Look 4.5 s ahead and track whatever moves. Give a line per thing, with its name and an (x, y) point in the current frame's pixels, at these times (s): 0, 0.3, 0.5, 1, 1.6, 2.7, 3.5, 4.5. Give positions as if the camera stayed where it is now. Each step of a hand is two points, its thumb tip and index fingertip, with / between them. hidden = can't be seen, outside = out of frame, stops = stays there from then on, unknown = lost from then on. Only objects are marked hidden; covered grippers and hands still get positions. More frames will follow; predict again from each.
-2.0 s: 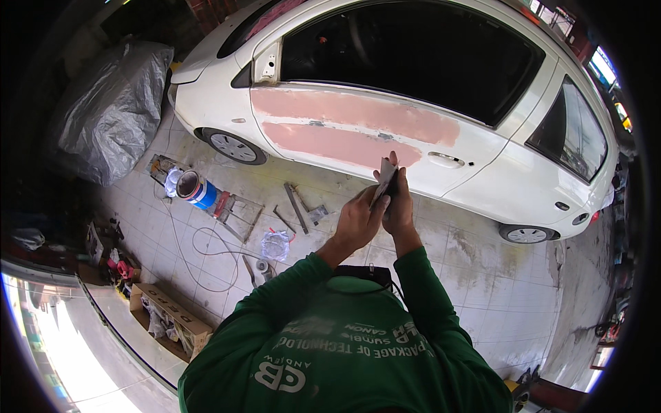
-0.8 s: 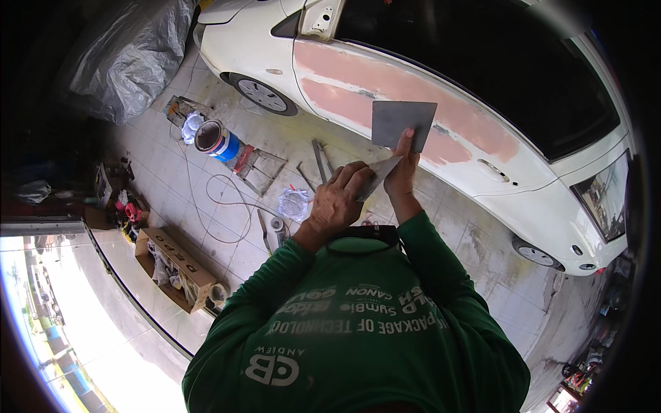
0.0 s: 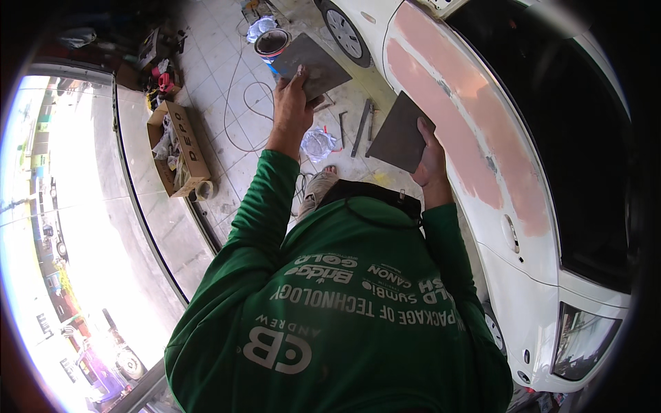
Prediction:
metal putty spreader: (313, 66) (262, 103) (230, 85) (274, 48) hidden (269, 47) outside (293, 29)
metal putty spreader: (401, 134) (373, 122) (358, 116) (328, 105) (277, 80) (312, 61) (255, 4) (301, 54)
left hand: (305, 71)/(307, 70) (256, 107)/(251, 101) (226, 85)/(225, 83) (273, 47)/(278, 46) (287, 68)/(287, 70) (258, 48)/(264, 45) (212, 1)/outside (270, 31)/(286, 31)
right hand: (425, 123)/(412, 117) (417, 224)/(407, 222) (414, 234)/(406, 232) (329, 84)/(332, 94) (282, 61)/(290, 61) (319, 52)/(316, 57) outside (319, 38)/(305, 40)

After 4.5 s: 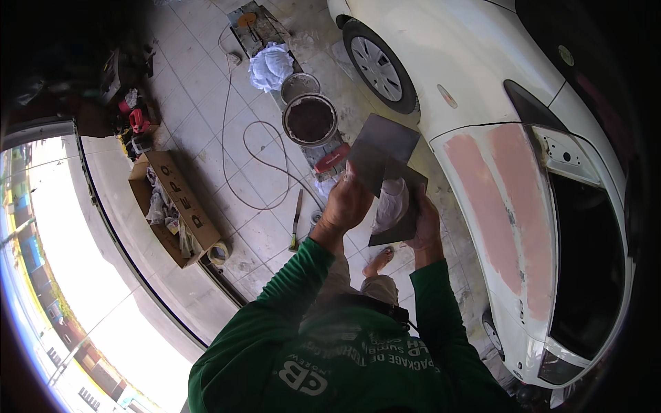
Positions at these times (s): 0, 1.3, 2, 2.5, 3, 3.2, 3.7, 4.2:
metal putty spreader: (382, 151) (506, 321) (516, 366) (514, 361) (520, 338) (517, 320) (478, 228) (456, 194)
metal putty spreader: (398, 210) (478, 341) (489, 371) (491, 366) (492, 346) (489, 339) (464, 269) (446, 234)
red hardener tube: (332, 159) (469, 335) (479, 370) (478, 364) (445, 319) (370, 272) (331, 168) (341, 151)
left hand: (348, 158)/(367, 147) (470, 350)/(473, 324) (477, 376)/(479, 369) (477, 370)/(478, 364) (452, 324)/(445, 318) (379, 260)/(378, 260) (336, 172)/(328, 170) (343, 158)/(338, 153)
right hand: (424, 184)/(400, 176) (498, 345)/(497, 330) (488, 375)/(498, 368) (498, 373)/(502, 359) (500, 356)/(504, 341) (504, 345)/(506, 330) (487, 267)/(480, 252) (472, 230)/(461, 215)

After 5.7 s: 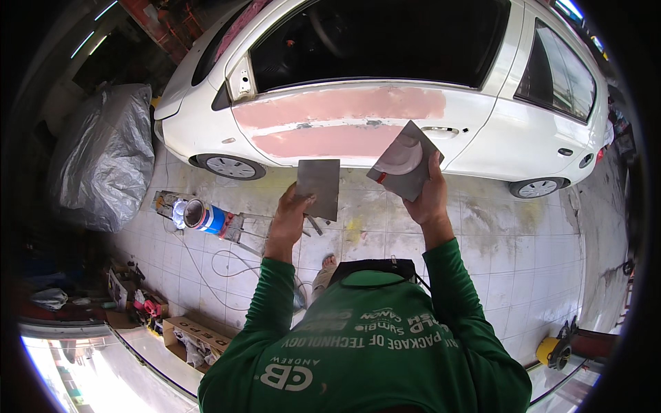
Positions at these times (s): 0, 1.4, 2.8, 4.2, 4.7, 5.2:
metal putty spreader: (318, 189) (348, 169) (394, 158) (416, 173) (379, 163) (363, 140)
metal putty spreader: (404, 161) (399, 182) (409, 177) (432, 165) (413, 174) (393, 168)
left hand: (313, 197)/(314, 181) (336, 178)/(357, 164) (388, 159)/(408, 158) (402, 166)/(420, 166) (368, 166)/(389, 155) (344, 144)/(372, 134)
right hand: (433, 152)/(410, 142) (429, 167)/(399, 160) (435, 163)/(411, 165) (447, 153)/(430, 158) (444, 160)/(417, 152) (416, 147)/(395, 146)

